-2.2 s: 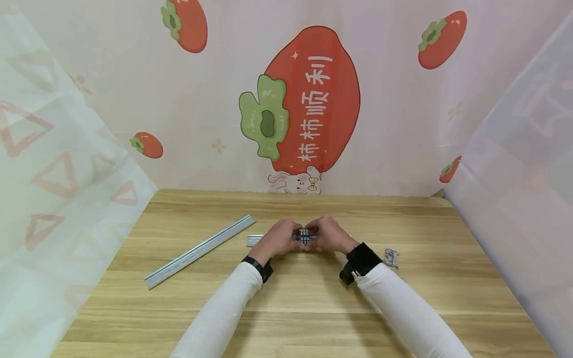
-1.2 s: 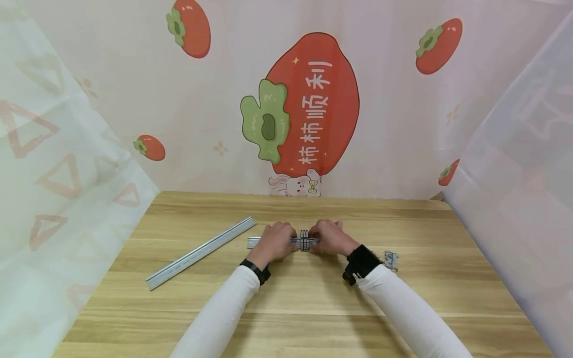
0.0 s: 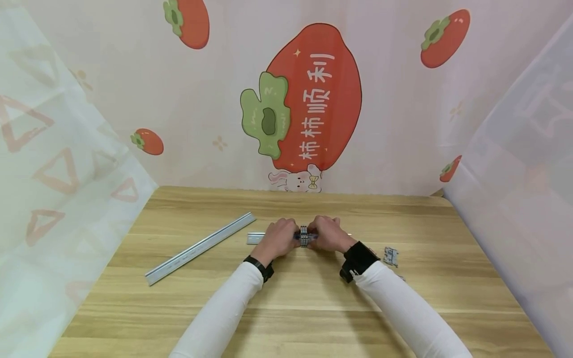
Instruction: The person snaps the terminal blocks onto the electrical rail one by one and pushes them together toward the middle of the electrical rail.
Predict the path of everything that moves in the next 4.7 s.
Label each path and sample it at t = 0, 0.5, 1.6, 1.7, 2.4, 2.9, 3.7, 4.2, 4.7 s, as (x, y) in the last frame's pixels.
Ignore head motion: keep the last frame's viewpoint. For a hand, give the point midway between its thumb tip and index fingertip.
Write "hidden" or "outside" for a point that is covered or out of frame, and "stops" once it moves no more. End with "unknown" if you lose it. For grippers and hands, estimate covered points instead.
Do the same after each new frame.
left hand: (295, 242) (293, 243) (292, 242) (292, 242) (296, 237) (296, 236) (281, 234) (255, 238) (275, 238)
right hand: (302, 243) (303, 243) (301, 242) (300, 242) (299, 238) (298, 238) (317, 233) (342, 240) (317, 241)

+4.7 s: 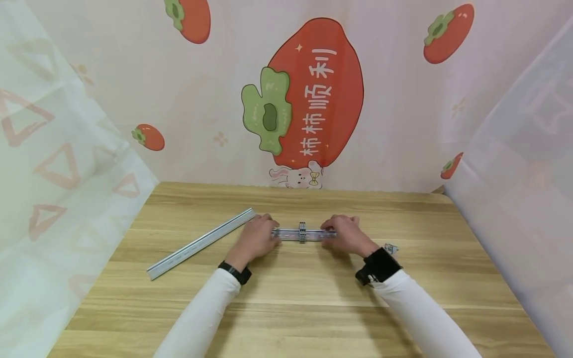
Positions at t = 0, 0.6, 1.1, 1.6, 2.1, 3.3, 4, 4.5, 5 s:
left hand: (275, 234) (293, 237) stops
right hand: (318, 238) (301, 238) stops

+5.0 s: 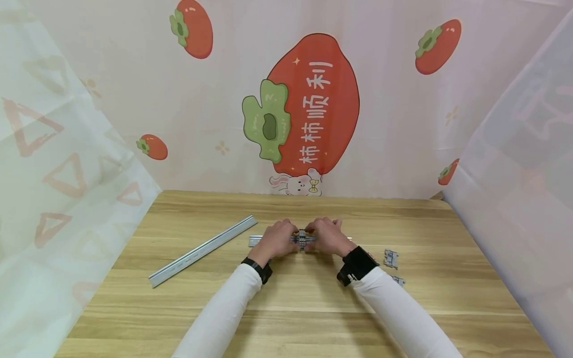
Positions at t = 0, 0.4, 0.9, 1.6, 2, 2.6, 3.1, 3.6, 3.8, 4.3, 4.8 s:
metal DIN rail with cluster of terminal blocks: (301, 242) (301, 242) (301, 242) (301, 242) (301, 242) (302, 240) (303, 238) (307, 232) (310, 230) (310, 225) (311, 223)
left hand: (295, 242) (295, 243) (292, 241) (262, 244) (249, 246) (248, 243) (250, 241) (256, 234) (259, 233) (262, 228) (262, 227)
right hand: (300, 242) (300, 243) (305, 243) (333, 244) (343, 245) (346, 243) (347, 241) (350, 236) (352, 234) (353, 228) (353, 226)

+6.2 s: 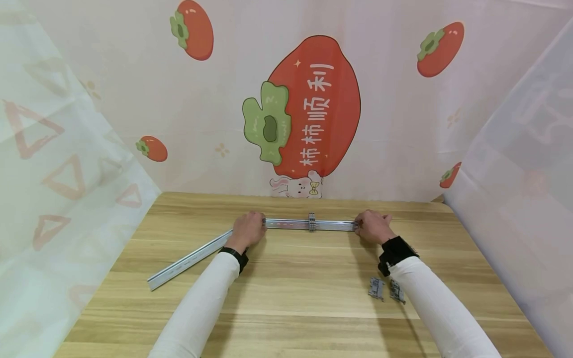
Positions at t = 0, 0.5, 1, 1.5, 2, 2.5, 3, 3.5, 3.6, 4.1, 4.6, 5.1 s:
slotted metal DIN rail: (206, 250) (206, 250) (206, 250) (206, 250) (206, 250) (203, 250) (209, 260) (266, 268) (276, 266) (303, 267) (309, 263) (309, 261)
left hand: (259, 229) (255, 226) (254, 226) (254, 225) (226, 233) (209, 247) (213, 260) (269, 269) (279, 269) (305, 270) (311, 266) (312, 264)
right hand: (353, 229) (349, 228) (346, 227) (347, 226) (346, 237) (338, 274) (345, 278) (364, 261) (368, 259) (377, 256) (367, 281) (360, 291)

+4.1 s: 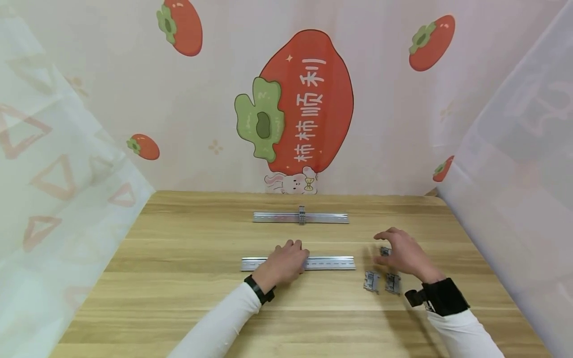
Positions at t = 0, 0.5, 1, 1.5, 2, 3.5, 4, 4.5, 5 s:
gray terminal block: (372, 281) (372, 281) (368, 281) (368, 281) (368, 281) (366, 285) (351, 269) (322, 256) (313, 243)
left hand: (300, 266) (307, 263) (307, 261) (306, 260) (286, 259) (286, 259) (286, 259) (289, 259) (300, 251)
right hand: (371, 251) (362, 276) (355, 286) (354, 289) (358, 286) (357, 293) (345, 273) (316, 257) (308, 241)

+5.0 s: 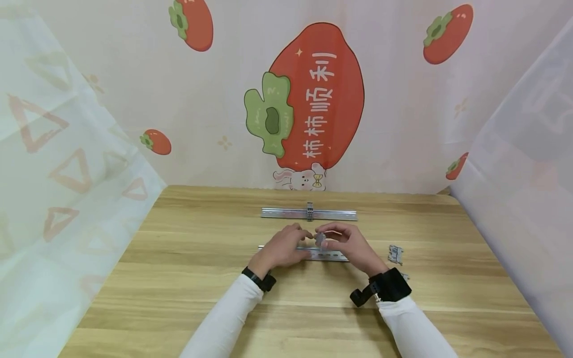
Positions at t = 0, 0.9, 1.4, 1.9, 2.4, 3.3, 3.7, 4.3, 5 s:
gray terminal block: (321, 240) (329, 230) (325, 233) (320, 242) (316, 245) (315, 249) stops
left hand: (307, 248) (305, 255) (305, 255) (303, 256) (303, 257) (303, 257) (302, 256) (303, 256) (294, 255)
right hand: (316, 238) (325, 228) (322, 233) (314, 243) (310, 246) (309, 251) (309, 252) (316, 251) (377, 250)

